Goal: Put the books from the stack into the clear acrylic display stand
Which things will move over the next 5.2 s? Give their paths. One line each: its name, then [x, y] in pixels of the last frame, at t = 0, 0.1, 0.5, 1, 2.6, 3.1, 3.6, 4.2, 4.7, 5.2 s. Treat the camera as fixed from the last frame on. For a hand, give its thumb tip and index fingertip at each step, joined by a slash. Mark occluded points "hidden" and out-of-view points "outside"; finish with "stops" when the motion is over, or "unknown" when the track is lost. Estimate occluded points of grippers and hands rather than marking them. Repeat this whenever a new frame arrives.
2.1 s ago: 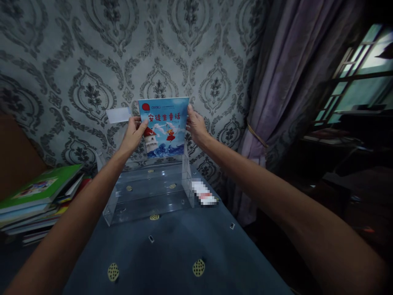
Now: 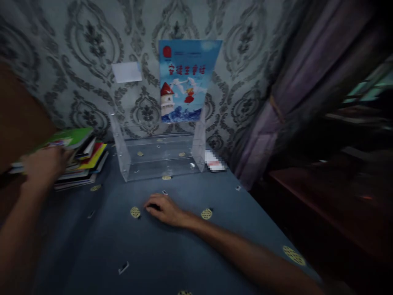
green Journey to the West book: [60, 144] [59, 145] [48, 159] [57, 181] [127, 217] [146, 215] [147, 217] [148, 217] [146, 220] [147, 226]
left hand: [71, 143]/[57, 160] [70, 142]/[57, 160] [76, 161]/[69, 168] [103, 194]/[98, 195] [127, 232]/[144, 215] [165, 251]/[166, 223] [159, 208]/[156, 191] [157, 207]/[155, 191] [156, 207]/[156, 191] [157, 262]/[168, 223]
right hand: [147, 210]/[143, 211] [147, 209]/[143, 211] [141, 207]/[139, 210] [84, 172]/[89, 172] unknown

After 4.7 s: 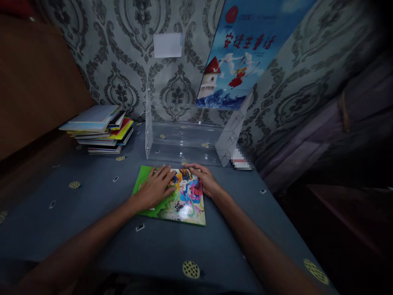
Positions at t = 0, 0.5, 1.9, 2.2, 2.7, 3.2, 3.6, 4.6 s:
left hand: [175, 186]/[175, 173] [170, 232]/[185, 203] [158, 179]/[161, 173] [160, 179]/[162, 174] [161, 178]/[162, 173] [162, 176]/[163, 167] [161, 177]/[162, 167] [165, 180]/[166, 172]
right hand: [187, 169]/[185, 167] [194, 176]/[193, 173] [194, 198]/[193, 192] [170, 183]/[167, 173] [184, 173]/[182, 165] [187, 173]/[183, 165] [187, 173]/[184, 165] [191, 186]/[187, 176]

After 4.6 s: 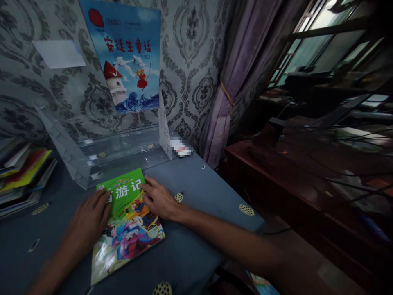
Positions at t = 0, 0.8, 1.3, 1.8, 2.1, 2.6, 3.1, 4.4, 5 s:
green Journey to the West book: [125, 220] [126, 210] [126, 209] [124, 211] [120, 215] [125, 211] [125, 212] [127, 211] [123, 213]
left hand: [112, 205]/[114, 194] [157, 245]/[161, 221] [155, 248]/[160, 222] [152, 249]/[161, 235] [118, 214]/[126, 213] [102, 204]/[107, 195] [102, 205]/[107, 194] [95, 202]/[104, 194] [96, 202]/[105, 193]
right hand: [143, 195]/[137, 186] [147, 189]/[139, 188] [141, 182]/[134, 178] [149, 205]/[139, 200] [155, 231]/[145, 217] [157, 244]/[144, 219] [156, 245]/[143, 220] [137, 192]/[134, 185] outside/[98, 281]

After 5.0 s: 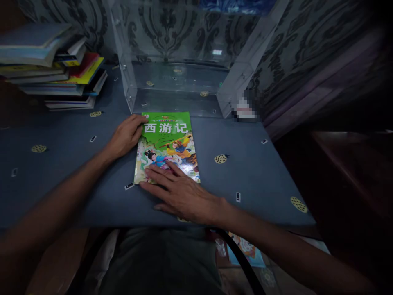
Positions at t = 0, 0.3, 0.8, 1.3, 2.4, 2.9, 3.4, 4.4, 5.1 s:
left hand: [142, 127]/[150, 123] [142, 127]/[149, 122] [143, 123]/[143, 113] [147, 123]/[148, 121] [148, 123]/[145, 116] stops
right hand: [152, 206]/[141, 185] [184, 168]/[177, 150] [182, 143]/[181, 130] [185, 143]/[184, 125] [181, 147]/[182, 130] [173, 130]/[172, 118] [181, 128]/[180, 117] [183, 179]/[181, 140] [161, 208]/[148, 175]

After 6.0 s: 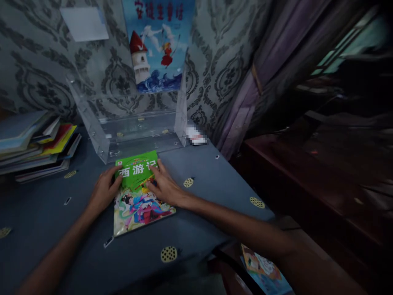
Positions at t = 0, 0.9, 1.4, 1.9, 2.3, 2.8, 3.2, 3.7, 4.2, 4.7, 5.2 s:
green Journey to the West book: [141, 191] [134, 205] [133, 195] [133, 190] [135, 192] [133, 198] [133, 203] [136, 192] [146, 180] [147, 188] [147, 188]
left hand: [122, 175]/[124, 167] [138, 175]/[142, 166] [146, 215]/[145, 196] [143, 206]/[144, 196] [147, 206]/[145, 197] [132, 181]/[124, 170] [132, 173]/[126, 181] [121, 167]/[115, 172] [116, 166]/[127, 169] [117, 169]/[127, 170] [117, 170]/[133, 171]
right hand: [145, 183]/[147, 166] [160, 175]/[157, 173] [163, 174]/[158, 176] [164, 163]/[160, 166] [165, 160]/[161, 165] [158, 181]/[153, 172] [157, 181]/[150, 169] [158, 169]/[156, 163] [163, 163]/[153, 170] [161, 163]/[148, 171] [161, 163]/[148, 170]

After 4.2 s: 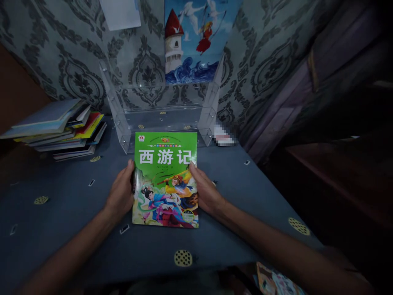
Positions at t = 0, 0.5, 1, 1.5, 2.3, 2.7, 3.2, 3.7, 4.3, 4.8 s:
green Journey to the West book: [166, 177] [166, 185] [165, 185] [165, 187] [159, 184] [158, 185] [157, 186] [149, 195] [138, 198] [140, 197]
left hand: [137, 158]/[147, 162] [138, 161]/[147, 163] [137, 162]/[152, 165] [137, 162]/[154, 163] [130, 160]/[143, 162] [132, 160]/[140, 162] [136, 162]/[139, 162] [139, 162]/[139, 161] [143, 163]/[146, 160] [160, 186]/[159, 170]
right hand: [187, 161]/[173, 167] [185, 162]/[168, 168] [184, 161]/[168, 167] [180, 162]/[165, 169] [176, 157]/[161, 162] [179, 162]/[167, 162] [174, 155]/[175, 159] [173, 166]/[171, 158] [171, 177]/[172, 177] [176, 172]/[173, 174]

